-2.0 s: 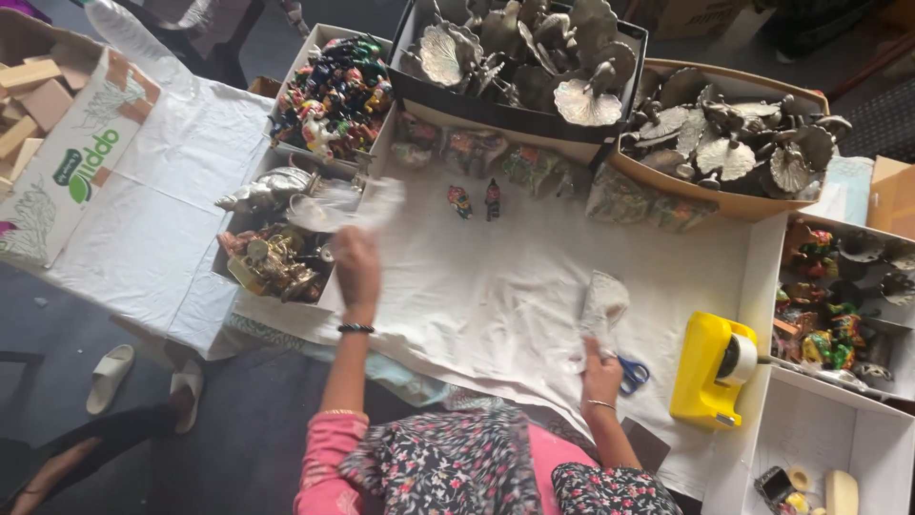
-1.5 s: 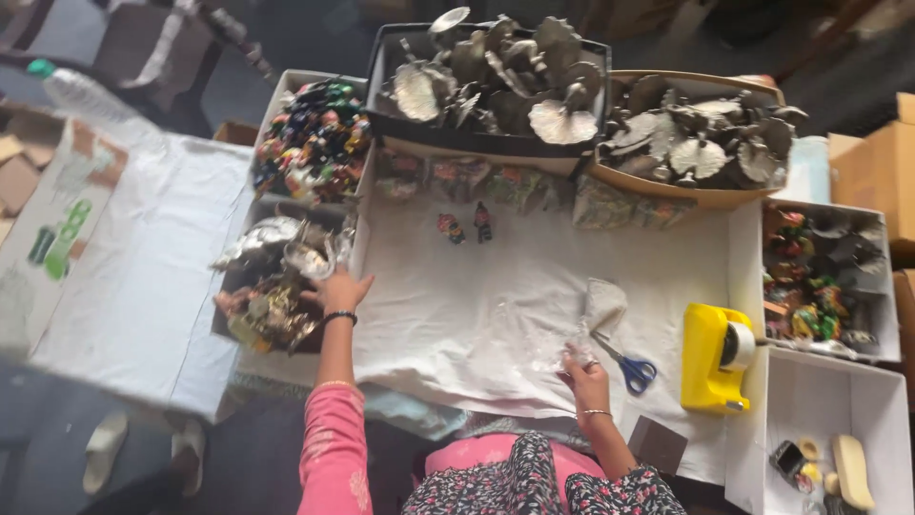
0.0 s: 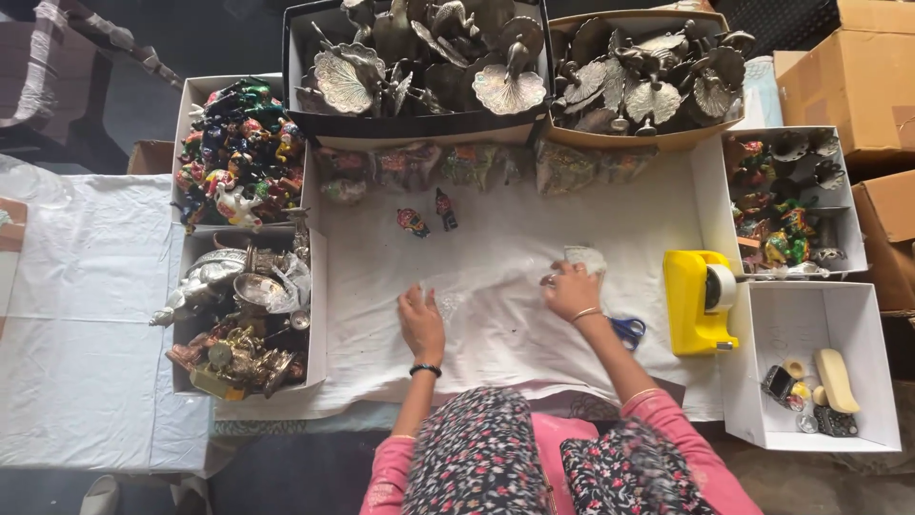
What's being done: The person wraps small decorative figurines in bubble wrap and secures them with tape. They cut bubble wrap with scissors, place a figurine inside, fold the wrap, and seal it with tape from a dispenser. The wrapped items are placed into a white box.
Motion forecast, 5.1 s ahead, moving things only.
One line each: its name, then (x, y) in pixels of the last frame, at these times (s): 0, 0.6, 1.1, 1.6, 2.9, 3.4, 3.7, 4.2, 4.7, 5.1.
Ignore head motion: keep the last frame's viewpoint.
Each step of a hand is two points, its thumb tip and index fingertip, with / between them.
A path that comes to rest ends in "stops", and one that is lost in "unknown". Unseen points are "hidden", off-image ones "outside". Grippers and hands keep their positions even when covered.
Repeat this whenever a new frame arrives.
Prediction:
clear bubble wrap sheet: (465, 308) (499, 309) (487, 307) (508, 311) (481, 277) (472, 271) (476, 295) (464, 265) (486, 284) (508, 297)
left hand: (435, 291)/(419, 286) (495, 334)/(497, 319) (510, 328)/(510, 298) (480, 282)/(439, 260) (464, 307)/(462, 298) (461, 330)/(472, 325) (451, 324)/(464, 319) (485, 285)/(486, 295) (494, 310)/(457, 272) (498, 297)/(491, 289)
right hand: (551, 291)/(544, 287) (507, 310)/(508, 309) (497, 330)/(494, 319) (543, 317)/(553, 288) (527, 268)/(541, 250) (499, 306)/(470, 292) (491, 312)/(490, 307) (494, 309)/(499, 304) (525, 292)/(523, 277) (524, 295)/(523, 291)

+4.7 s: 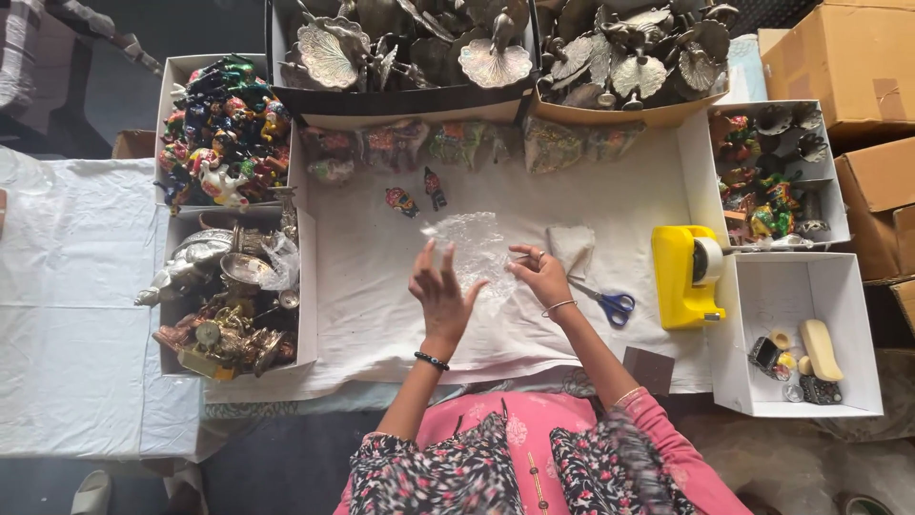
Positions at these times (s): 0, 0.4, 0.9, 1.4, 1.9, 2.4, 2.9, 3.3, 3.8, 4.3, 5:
clear bubble wrap sheet: (473, 257) (495, 269) (488, 288) (489, 286) (471, 290) (462, 271) (461, 271) (447, 287) (453, 274) (449, 274) (479, 266)
dark painted animal figurine: (433, 187) (433, 187) (433, 187) (433, 187) (433, 187) (433, 187) (433, 187) (434, 181) (512, 220) (497, 261) (481, 274)
left hand: (481, 281)/(443, 243) (485, 269)/(478, 261) (461, 265)/(460, 260) (458, 276)/(457, 273) (429, 252)/(427, 251) (417, 271)/(405, 259) (490, 291)/(491, 268) (504, 289)/(505, 270) (514, 291)/(505, 269) (486, 277)/(485, 249) (446, 247)/(456, 240)
right hand: (513, 264)/(511, 250) (511, 267)/(510, 264) (517, 261)/(514, 263) (520, 263)/(515, 269) (516, 295)/(514, 290) (517, 264)/(516, 260) (507, 253)/(517, 233) (435, 198)/(453, 183) (503, 245)/(502, 236) (509, 275)/(503, 270) (498, 287)/(497, 286)

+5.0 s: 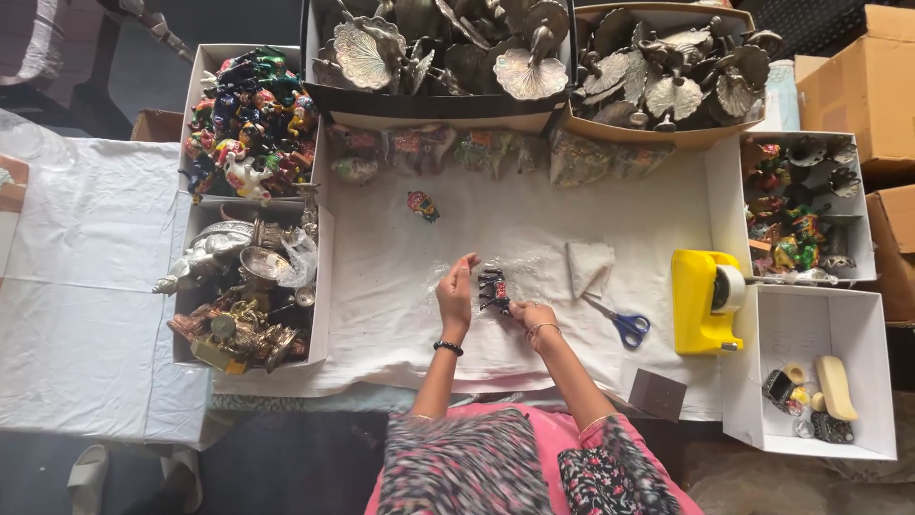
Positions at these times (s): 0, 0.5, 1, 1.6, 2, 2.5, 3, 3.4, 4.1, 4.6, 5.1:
clear bubble wrap sheet: (493, 282) (478, 282) (471, 287) (473, 287) (485, 303) (466, 272) (483, 285) (487, 303) (488, 303) (493, 302) (491, 289)
left hand: (463, 261)/(473, 254) (499, 307)/(491, 284) (499, 311)/(487, 286) (468, 295)/(467, 292) (474, 287)/(468, 283) (487, 311)/(484, 299) (482, 309)/(486, 288) (458, 298)/(465, 296) (479, 310)/(471, 310) (479, 324)/(484, 304) (477, 286)/(469, 275)
right hand: (510, 304)/(508, 302) (507, 303)/(508, 303) (509, 299)/(516, 285) (504, 287)/(485, 274) (510, 311)/(496, 290) (499, 269)/(479, 252) (498, 286)/(492, 269) (510, 317)/(491, 317) (510, 292)/(520, 278) (509, 293)/(513, 301) (509, 282)/(509, 267)

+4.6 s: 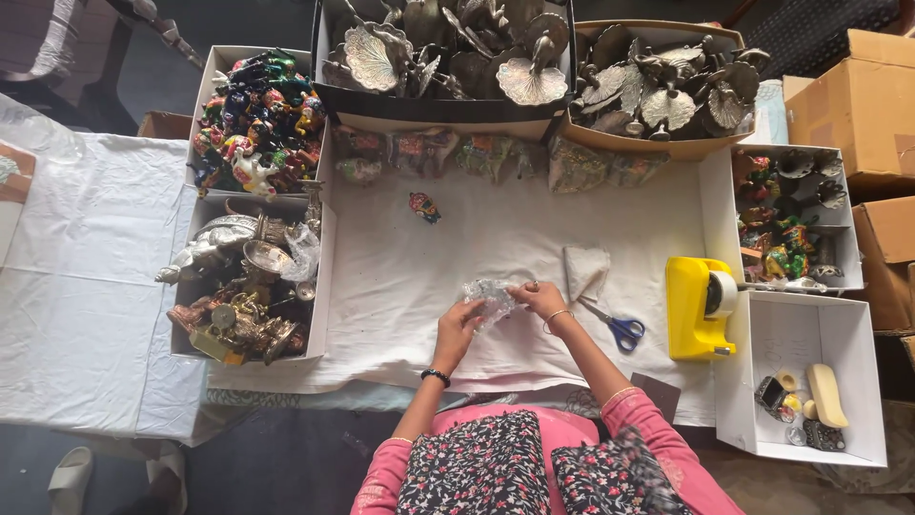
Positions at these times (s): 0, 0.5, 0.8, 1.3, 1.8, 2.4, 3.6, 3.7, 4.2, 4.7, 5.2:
strip of clear tape: hidden hidden hidden hidden hidden hidden (713, 343) (715, 343) (709, 363) (709, 368) (665, 375)
left hand: (480, 320)/(485, 300) (478, 282)/(470, 271) (474, 285)/(474, 275) (490, 303)/(490, 285) (483, 303)/(487, 301) (485, 302)/(489, 301) (488, 288)/(498, 286) (488, 286)/(498, 286) (487, 290)/(497, 284) (490, 295)/(497, 286) (485, 300)/(488, 296)
right hand: (510, 291)/(514, 298) (510, 279)/(510, 265) (515, 282)/(517, 278) (514, 290)/(498, 285) (523, 295)/(512, 295) (530, 302)/(506, 288) (714, 350)/(720, 349) (719, 351)/(726, 350) (713, 375)/(731, 374) (714, 376)/(724, 375) (667, 375)/(673, 378)

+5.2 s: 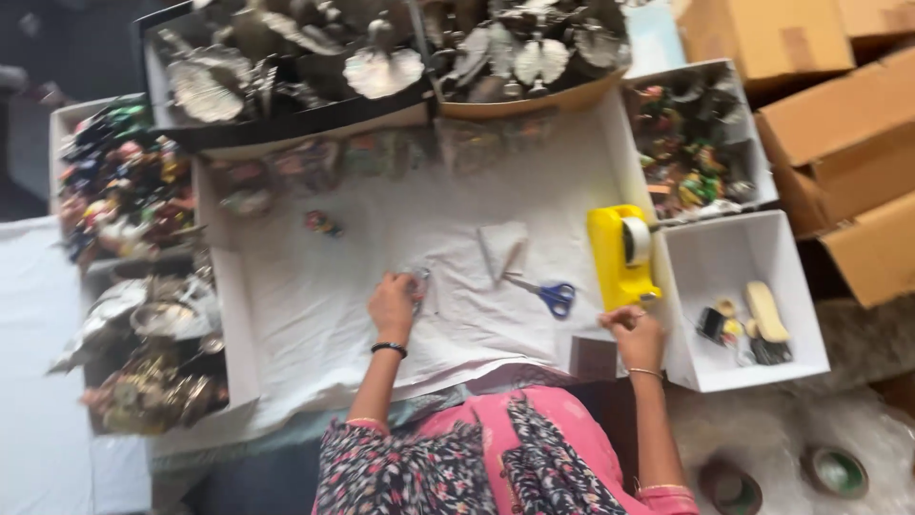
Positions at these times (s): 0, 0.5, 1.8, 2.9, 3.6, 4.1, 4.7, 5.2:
clear bubble wrap sheet: (417, 289) (412, 283) (410, 281) (406, 285) (403, 288) (444, 295) (453, 290) (455, 295)
dark painted animal figurine: (417, 290) (412, 284) (412, 283) (407, 286) (403, 288) (444, 296) (453, 291) (455, 296)
strip of clear tape: (602, 319) (423, 284) (416, 280) hidden hidden hidden hidden hidden
left hand: (411, 290)/(412, 286) (417, 294)/(409, 281) (417, 294)/(417, 282) (406, 309)/(388, 280) (383, 303)/(385, 290) (450, 310)/(442, 288) (452, 295)/(449, 283) (449, 301)/(450, 287)
right hand: (604, 318)/(610, 320) (446, 290)/(437, 271) (452, 299)/(440, 259) (433, 312)/(446, 256) (426, 299)/(428, 263) (454, 303)/(451, 286) (466, 295)/(459, 277) (471, 296)/(464, 292)

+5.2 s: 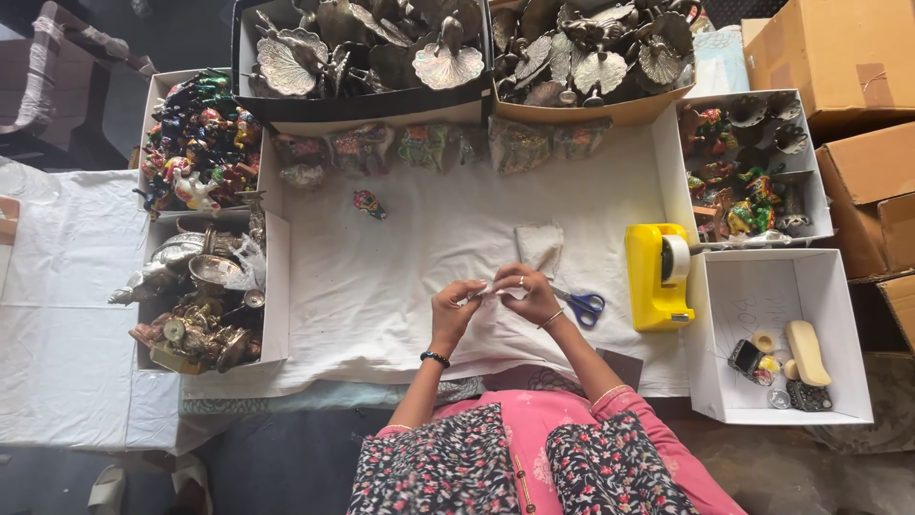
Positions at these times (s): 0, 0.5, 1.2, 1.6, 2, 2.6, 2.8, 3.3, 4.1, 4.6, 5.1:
clear bubble wrap sheet: (486, 292) (488, 290) (496, 292) (493, 293) (513, 296) (519, 295) (517, 293) (519, 293) (517, 295) (517, 295) (510, 291)
strip of clear tape: hidden hidden hidden hidden hidden (697, 300) (693, 308) (695, 315) (694, 322) (698, 328) (690, 341)
left hand: (479, 297)/(482, 284) (483, 301)/(485, 287) (495, 296)/(499, 285) (494, 291)/(503, 283) (515, 299)/(522, 292) (519, 296)/(526, 288) (518, 296)/(524, 287) (520, 294)/(525, 287) (517, 296)/(524, 287) stops
right hand: (501, 296)/(495, 290) (493, 298)/(491, 285) (504, 293)/(505, 282) (529, 279)/(526, 268) (700, 296)/(710, 297) (693, 314)/(703, 307) (702, 321)/(719, 310) (700, 331)/(721, 327) (699, 335)/(734, 326) (700, 338)/(718, 336) (690, 342)/(706, 341)

